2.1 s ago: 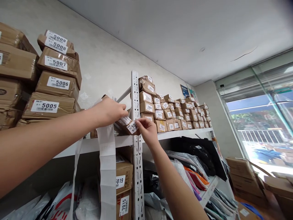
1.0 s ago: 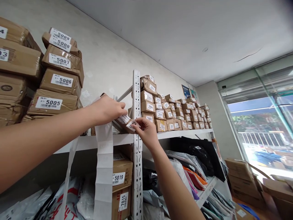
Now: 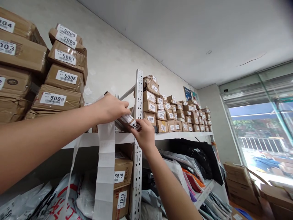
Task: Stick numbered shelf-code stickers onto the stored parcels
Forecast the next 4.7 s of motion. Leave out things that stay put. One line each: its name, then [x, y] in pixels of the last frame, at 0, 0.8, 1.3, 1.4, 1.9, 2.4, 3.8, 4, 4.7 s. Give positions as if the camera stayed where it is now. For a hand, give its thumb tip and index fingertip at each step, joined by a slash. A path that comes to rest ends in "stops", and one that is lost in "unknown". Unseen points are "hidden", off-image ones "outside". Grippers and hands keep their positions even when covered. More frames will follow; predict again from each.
long strip of numbered stickers: [106, 166] [63, 174] [66, 176] [65, 178] [62, 178] [60, 180] hidden hidden outside
flat brown cardboard box (5022): [123, 120] [111, 130] stops
brown cardboard box labelled 5020: hidden [100, 122] [107, 120] [114, 122] [131, 139] [134, 145] [127, 128] [126, 124] [161, 171]
small box with yellow edge labelled 5021: hidden [90, 108] [94, 102] [94, 103] [102, 113] [103, 113] hidden hidden [118, 157]
white sticker numbered 5022: [135, 125] [127, 129] stops
left hand: [118, 111]/[121, 115] [81, 122]/[85, 114] [89, 104]/[92, 99] [88, 107]/[93, 99] [79, 112]/[101, 108] [80, 110]/[102, 108] unknown
right hand: [131, 126]/[132, 122] [92, 126]/[110, 114] [107, 125]/[122, 104] [119, 134]/[133, 108] [137, 156]/[151, 134] [137, 163]/[157, 140] [129, 126]/[127, 109] [128, 117]/[125, 109] [177, 176]/[174, 151]

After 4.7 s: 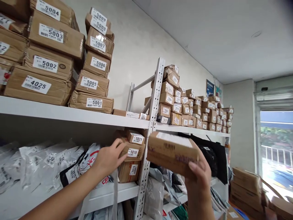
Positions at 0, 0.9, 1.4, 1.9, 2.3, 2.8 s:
long strip of numbered stickers: [115, 193] [125, 181] [119, 180] [92, 183] [93, 189] [101, 184]
brown cardboard box labelled 5020: [173, 153] [158, 153] [155, 151] [139, 143] [135, 139] [138, 136]
small box with yellow edge labelled 5021: [135, 137] [137, 137] [135, 138] [110, 142] [112, 141] [122, 138]
left hand: [125, 152]/[125, 145] [139, 139]/[133, 135] [137, 137]/[130, 136] [110, 144]/[106, 138] [114, 144]/[109, 138] [127, 141]/[119, 135]
right hand: [189, 158]/[188, 140] [169, 159]/[179, 153] [154, 158]/[176, 154] [142, 147]/[153, 137] [133, 139]/[144, 130] [133, 136]/[142, 130]

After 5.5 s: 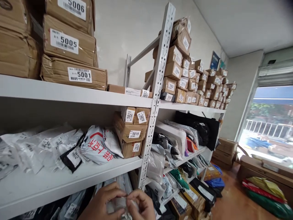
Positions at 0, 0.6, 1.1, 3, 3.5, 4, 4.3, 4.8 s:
long strip of numbered stickers: [120, 207] [115, 206] outside hidden hidden hidden [115, 133] [128, 134]
white sticker numbered 5023: hidden hidden hidden hidden hidden hidden [124, 97] [132, 89]
white sticker numbered 5024: hidden hidden hidden hidden hidden hidden [122, 110] [131, 103]
left hand: [122, 206]/[126, 201] [97, 199]/[104, 188] [97, 219]/[103, 203] unknown
right hand: [129, 200]/[126, 201] outside/[139, 207] outside unknown

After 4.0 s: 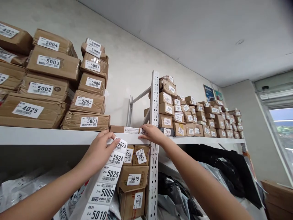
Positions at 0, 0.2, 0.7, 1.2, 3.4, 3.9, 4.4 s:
long strip of numbered stickers: hidden [109, 181] [121, 183] [100, 201] hidden outside outside
flat brown cardboard box (5022): [128, 130] [129, 130] [135, 132] [130, 130] [116, 184] [112, 185] [113, 184]
white sticker numbered 5023: hidden [122, 139] [127, 134] [114, 131] hidden hidden outside
white sticker numbered 5024: hidden [119, 152] [126, 147] [111, 145] hidden hidden outside
right hand: [138, 138]/[140, 130] [142, 134]/[139, 128] [137, 139]/[140, 130] [134, 131]/[139, 132] outside/[119, 204] [109, 219]/[120, 207] outside

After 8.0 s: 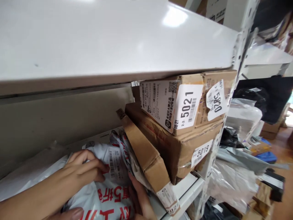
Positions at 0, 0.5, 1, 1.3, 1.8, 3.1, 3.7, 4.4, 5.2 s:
white plastic mailer with red print: [108, 186] [104, 193] [99, 202] [89, 206] stops
white sticker numbered 5023: hidden hidden outside outside outside [97, 208] [98, 205] stops
white sticker numbered 5024: hidden hidden outside outside outside outside [115, 201] hidden hidden

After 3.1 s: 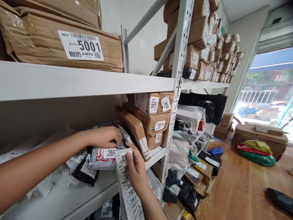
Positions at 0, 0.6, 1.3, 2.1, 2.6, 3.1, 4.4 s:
long strip of numbered stickers: [128, 186] [126, 185] [126, 186] [135, 191] [123, 180] [122, 185] outside
white sticker numbered 5024: [123, 157] [120, 149] hidden hidden hidden hidden hidden
left hand: [115, 146]/[116, 152] [124, 146]/[122, 146] unknown
right hand: [128, 152]/[124, 148] [124, 139]/[124, 152] [124, 144]/[127, 152] [134, 170]/[133, 174] [128, 144]/[126, 146] [130, 140]/[128, 147] [180, 208]/[177, 205]

